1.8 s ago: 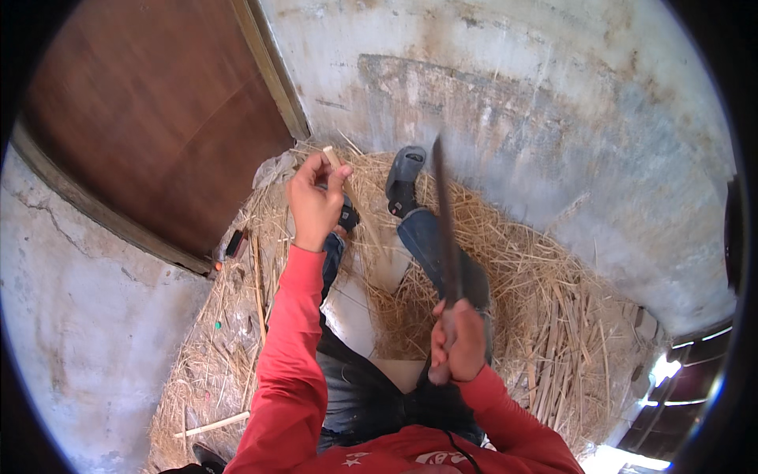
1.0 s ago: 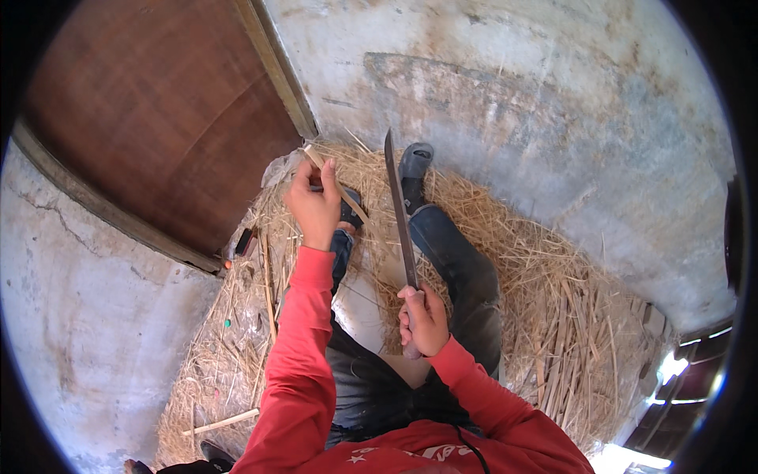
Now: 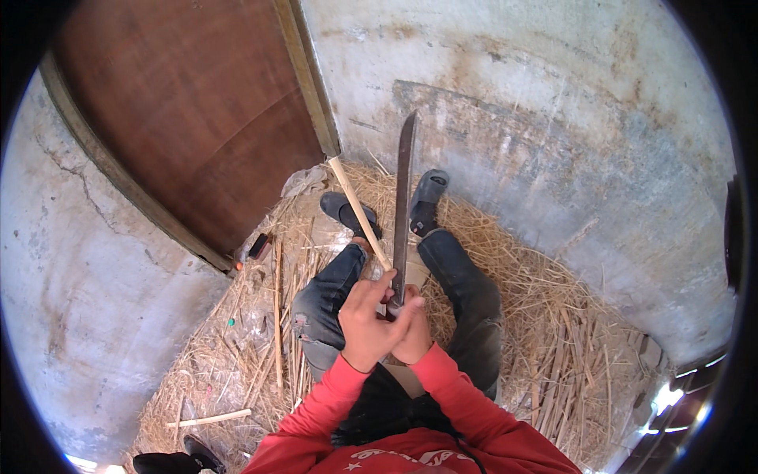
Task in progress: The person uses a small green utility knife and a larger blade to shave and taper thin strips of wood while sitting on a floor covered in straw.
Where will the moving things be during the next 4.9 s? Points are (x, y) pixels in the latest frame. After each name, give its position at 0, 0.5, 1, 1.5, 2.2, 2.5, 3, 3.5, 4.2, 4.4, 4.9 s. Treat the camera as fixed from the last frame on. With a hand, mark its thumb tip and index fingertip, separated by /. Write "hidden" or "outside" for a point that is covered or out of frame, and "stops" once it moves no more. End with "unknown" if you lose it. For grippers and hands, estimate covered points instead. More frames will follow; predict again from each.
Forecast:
long steel machete: (403, 213) (358, 229) (212, 398) (226, 413) stops
long thin wood strip: (368, 231) (384, 248) (465, 236) (462, 235) (407, 221) (351, 224) (446, 230) (436, 205) (391, 232) (384, 257) (413, 256)
green utility knife: hidden hidden hidden hidden hidden (487, 348) (482, 346) (495, 344) (500, 340) (494, 364) (425, 356)
left hand: (412, 299)/(393, 272) (350, 305)/(344, 294) (219, 409)/(225, 411) (249, 365)/(237, 362) (385, 313)/(396, 306) (340, 316)/(352, 307) (411, 326)/(416, 315) (408, 316)/(416, 303) (373, 358)/(385, 342) (369, 367)/(382, 352) (384, 367)/(398, 350)
right hand: (376, 317)/(385, 295) (365, 332)/(387, 294) (433, 280)/(448, 262) (426, 280)/(438, 257) (558, 240)/(552, 236) (510, 355)/(516, 354) (472, 353)/(491, 340) (491, 341)/(503, 338) (497, 366)/(499, 334) (485, 389)/(488, 355) (436, 371)/(431, 364)

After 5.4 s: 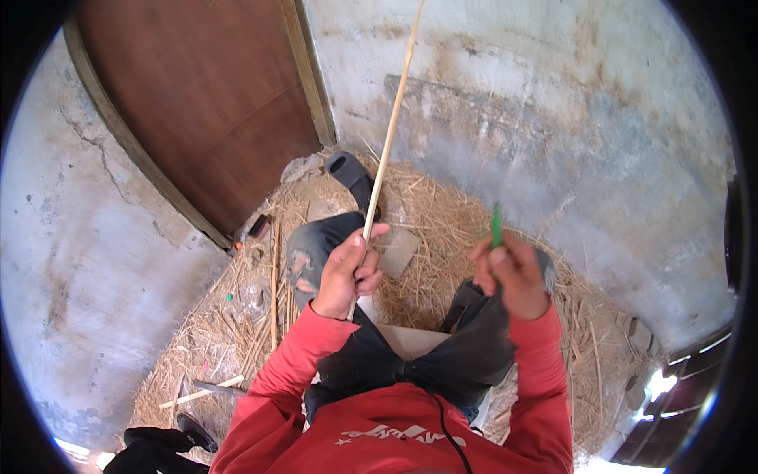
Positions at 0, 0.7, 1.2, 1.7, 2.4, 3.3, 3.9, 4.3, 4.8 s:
long thin wood strip: (386, 154) (403, 114) (366, 177) (407, 159) (394, 158) (403, 177) (445, 200) (396, 158) (421, 162)
green utility knife: (496, 229) (417, 146) (469, 165) (471, 135) (397, 193) (433, 165) (560, 156) (505, 142) (436, 159)
left hand: (358, 235)/(384, 228) (421, 199)/(422, 192) (348, 144)/(384, 156) (391, 185)/(404, 183) (380, 189)/(390, 183) (380, 213)/(392, 208) (376, 240)/(395, 234) (375, 201)/(388, 195) (399, 194)/(412, 191)
right hand: (493, 247)/(477, 257) (400, 166)/(411, 165) (462, 170)/(461, 170) (459, 141)/(467, 142) (396, 194)/(409, 205) (428, 170)/(439, 184) (551, 156)/(553, 172) (500, 149)/(500, 162) (418, 163)/(421, 166)

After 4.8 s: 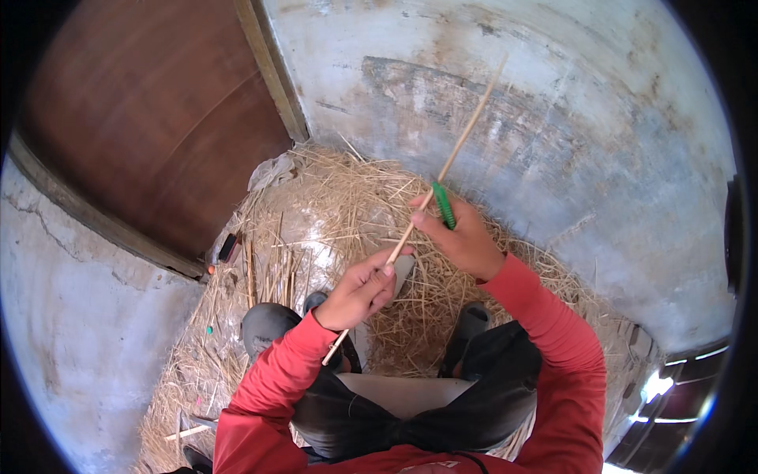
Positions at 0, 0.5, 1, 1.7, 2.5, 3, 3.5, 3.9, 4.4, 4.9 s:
long thin wood strip: (420, 210) (414, 206) (402, 241) (411, 218) (400, 199) (432, 203) (419, 243) (477, 259) (400, 187) (452, 204)
green utility knife: (444, 205) (416, 243) (419, 236) (422, 227) (558, 171) (437, 231) (455, 212) (469, 197) (485, 180) (481, 170)
left hand: (390, 266)/(408, 250) (388, 265)/(393, 241) (387, 284)/(392, 259) (382, 284)/(383, 258) (357, 280)/(371, 258) (398, 266)/(407, 245) (390, 289)/(402, 272) (374, 324)/(393, 301) (376, 268)/(381, 245) (473, 279)/(466, 271)
right hand: (418, 217)/(421, 210) (413, 249)/(433, 262) (440, 201)/(460, 229) (416, 234)/(431, 245) (556, 181)/(554, 197) (435, 234)/(445, 244) (460, 203)/(476, 225) (564, 182)/(563, 202) (490, 183)/(494, 213) (507, 138)/(485, 155)

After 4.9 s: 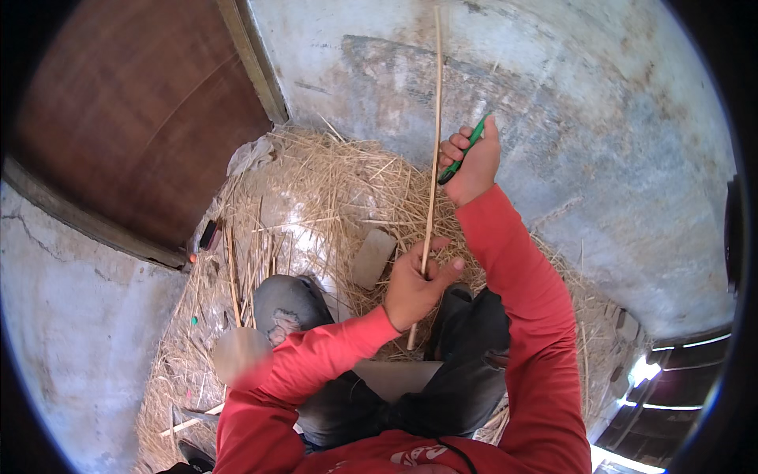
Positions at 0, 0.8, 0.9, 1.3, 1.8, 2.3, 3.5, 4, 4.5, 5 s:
long thin wood strip: (434, 184) (432, 175) (425, 168) (380, 163) (388, 171) (411, 200) (393, 254) (362, 175) (368, 145) (365, 159)
green utility knife: (464, 149) (475, 134) (478, 133) (400, 163) (391, 219) (452, 158) (569, 177) (453, 187) (409, 224) (435, 206)
left hand: (456, 262)/(449, 254) (452, 242)/(451, 240) (443, 236)/(441, 234) (376, 214)/(374, 194) (365, 233)/(368, 212) (375, 263)/(385, 239) (343, 307)/(361, 284) (373, 244)/(373, 223) (376, 217)/(376, 225) (358, 219)/(356, 212)
right hand: (492, 117)/(468, 134) (508, 109)/(480, 124) (510, 107)/(482, 122) (403, 169)/(424, 198) (384, 224)/(408, 238) (445, 165)/(462, 194) (558, 176)/(560, 194) (446, 193)/(460, 196) (406, 240)/(422, 231) (427, 214)/(441, 221)

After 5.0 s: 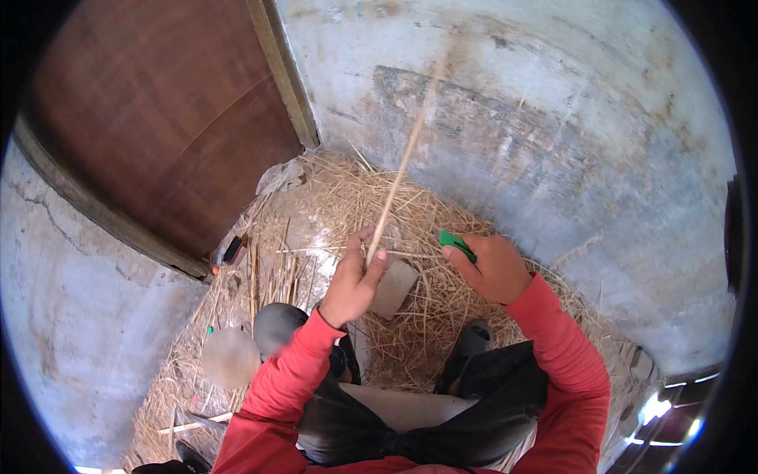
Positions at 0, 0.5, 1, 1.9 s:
long thin wood strip: (392, 196) (439, 206) (457, 262) (422, 226)
green utility knife: (456, 245) (426, 254) (549, 193) (595, 208)
left hand: (381, 253)/(380, 246) (399, 275)/(398, 249) (395, 319)/(402, 293) (358, 312)/(373, 290)
right hand: (448, 253)/(461, 260) (421, 261)/(430, 263) (544, 195)/(548, 217) (592, 210)/(587, 231)

